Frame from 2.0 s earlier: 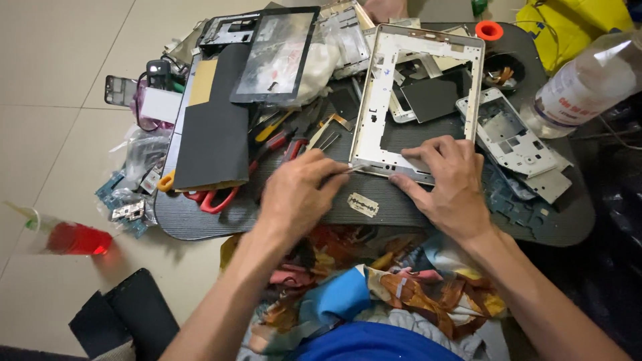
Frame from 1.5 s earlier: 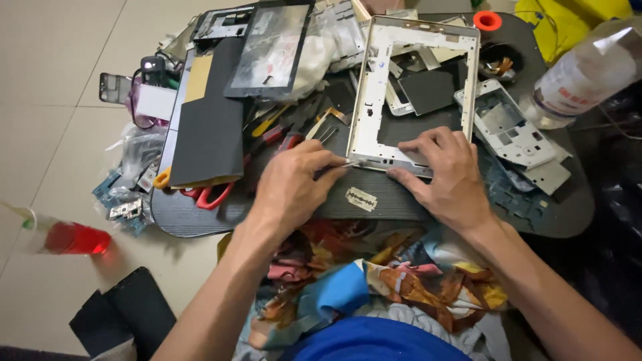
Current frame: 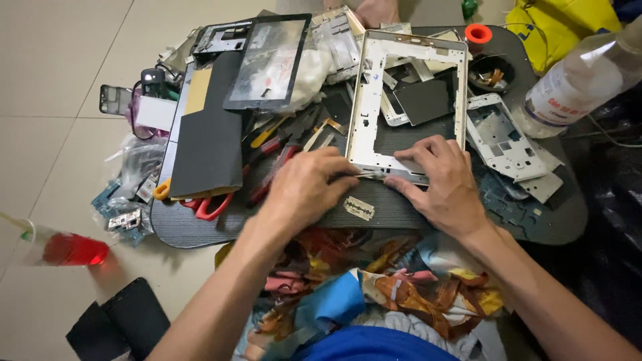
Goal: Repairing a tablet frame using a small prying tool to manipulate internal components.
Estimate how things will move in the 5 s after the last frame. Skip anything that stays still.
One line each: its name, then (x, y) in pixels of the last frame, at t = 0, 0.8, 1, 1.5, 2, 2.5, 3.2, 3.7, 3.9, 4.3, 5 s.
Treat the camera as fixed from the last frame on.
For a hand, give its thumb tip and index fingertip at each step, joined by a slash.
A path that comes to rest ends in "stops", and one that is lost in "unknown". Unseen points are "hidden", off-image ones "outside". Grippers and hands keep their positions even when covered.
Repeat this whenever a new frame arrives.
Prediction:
metal tweezers with cotton wad: (355, 175) (340, 172) (350, 175) (336, 173) (346, 174) (340, 170) (343, 172) (332, 173) (342, 178) stops
left hand: (352, 183)/(355, 178) (331, 179)/(334, 177) (347, 185)/(349, 178) (328, 179)/(330, 174) (340, 181)/(342, 177) (331, 178)/(334, 174) (332, 178)/(336, 173) (327, 180)/(326, 178) (337, 184)/(336, 184) (339, 182)/(338, 180) (339, 187)/(340, 183)

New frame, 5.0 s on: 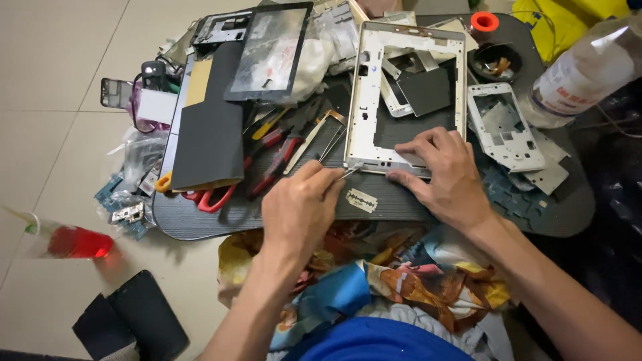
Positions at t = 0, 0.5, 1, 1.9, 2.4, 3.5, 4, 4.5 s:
metal tweezers with cotton wad: (344, 174) (334, 174) (334, 173) (338, 170) (340, 174) (338, 167) (339, 167) (342, 160)
left hand: (343, 183)/(344, 178) (331, 183)/(332, 176) (332, 182)/(332, 176) (337, 179)/(336, 176) (338, 182)/(338, 177) (338, 177)/(336, 169) (335, 179)/(335, 172) (338, 171)/(336, 168)
right hand: (389, 174)/(396, 149) (390, 174)/(397, 149) (393, 175)/(398, 150) (391, 175)/(398, 148) (389, 176)/(396, 150) (384, 172)/(394, 149) (379, 166)/(396, 150) (378, 168)/(392, 151)

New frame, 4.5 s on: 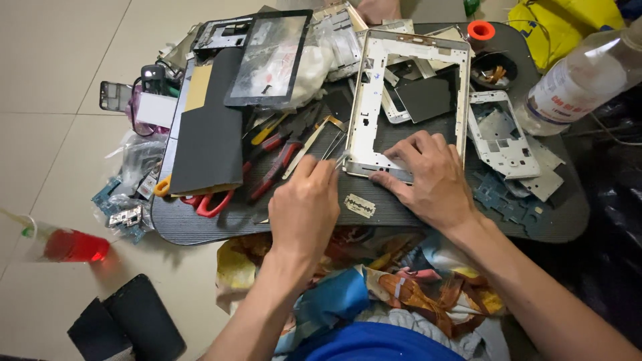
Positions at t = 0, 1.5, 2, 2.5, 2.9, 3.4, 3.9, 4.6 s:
metal tweezers with cotton wad: (338, 163) (336, 167) (339, 168) (340, 176) (338, 174) (360, 183) (340, 172) (341, 176)
left hand: (334, 174)/(332, 171) (326, 179)/(325, 181) (330, 179)/(326, 182) (336, 188)/(337, 184) (336, 182)/(337, 181) (355, 196)/(361, 193) (336, 181)/(339, 180) (342, 184)/(343, 180)

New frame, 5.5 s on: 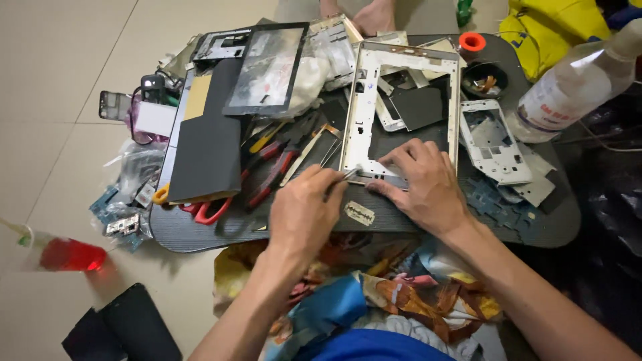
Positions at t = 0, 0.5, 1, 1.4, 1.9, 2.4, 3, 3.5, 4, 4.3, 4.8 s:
metal tweezers with cotton wad: (346, 175) (339, 179) (349, 181) (357, 183) (345, 177) (352, 175) (345, 176) (342, 159) (348, 176) (339, 175) (340, 172)
left hand: (345, 186)/(343, 183) (340, 186)/(339, 182) (348, 190)/(349, 186) (352, 194)/(354, 189) (338, 184)/(339, 181) (342, 183)/(343, 181) (337, 183)/(338, 180) (334, 171)/(338, 169) (340, 183)/(341, 180) (332, 181)/(334, 178) (330, 177)/(333, 173)

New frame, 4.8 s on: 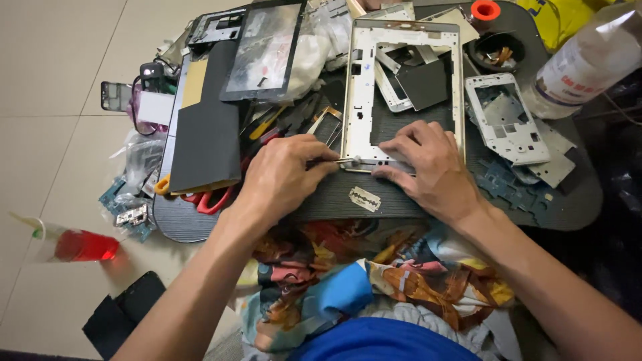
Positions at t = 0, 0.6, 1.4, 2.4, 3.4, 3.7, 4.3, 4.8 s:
metal tweezers with cotton wad: (341, 161) (348, 161) (358, 167) (357, 165) (342, 168) (348, 168) (337, 173) (346, 174)
left hand: (330, 167)/(333, 162) (341, 169)/(342, 165) (351, 177)/(353, 170) (347, 175)/(350, 168) (336, 171)/(336, 176) (340, 175)/(339, 177) (332, 180)/(330, 180) (342, 181)/(341, 179)

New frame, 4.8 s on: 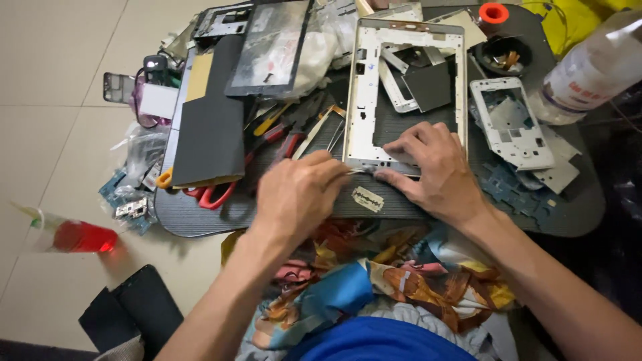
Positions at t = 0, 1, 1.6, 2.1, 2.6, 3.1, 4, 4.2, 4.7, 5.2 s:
white and silver tablet frame: (407, 97) (406, 99) (402, 100) (401, 103) (397, 100) stops
metal tweezers with cotton wad: (350, 172) (369, 162) (359, 158) (360, 160) (378, 158) (348, 165) (369, 169) (361, 166) (374, 166) (351, 167)
left hand: (346, 179)/(345, 178) (361, 166)/(362, 166) (343, 162)/(346, 164) (349, 165)/(351, 163) (367, 160)/(369, 162) (338, 172)/(340, 169) (357, 171)/(363, 173) (351, 169)/(354, 168) (359, 169)/(367, 169) (341, 170)/(347, 165)
right hand: (380, 172)/(387, 150) (381, 176)/(386, 152) (379, 177)/(387, 154) (379, 179)/(386, 153) (399, 177)/(412, 149) (394, 176)/(408, 146) (410, 175)/(410, 150) stops

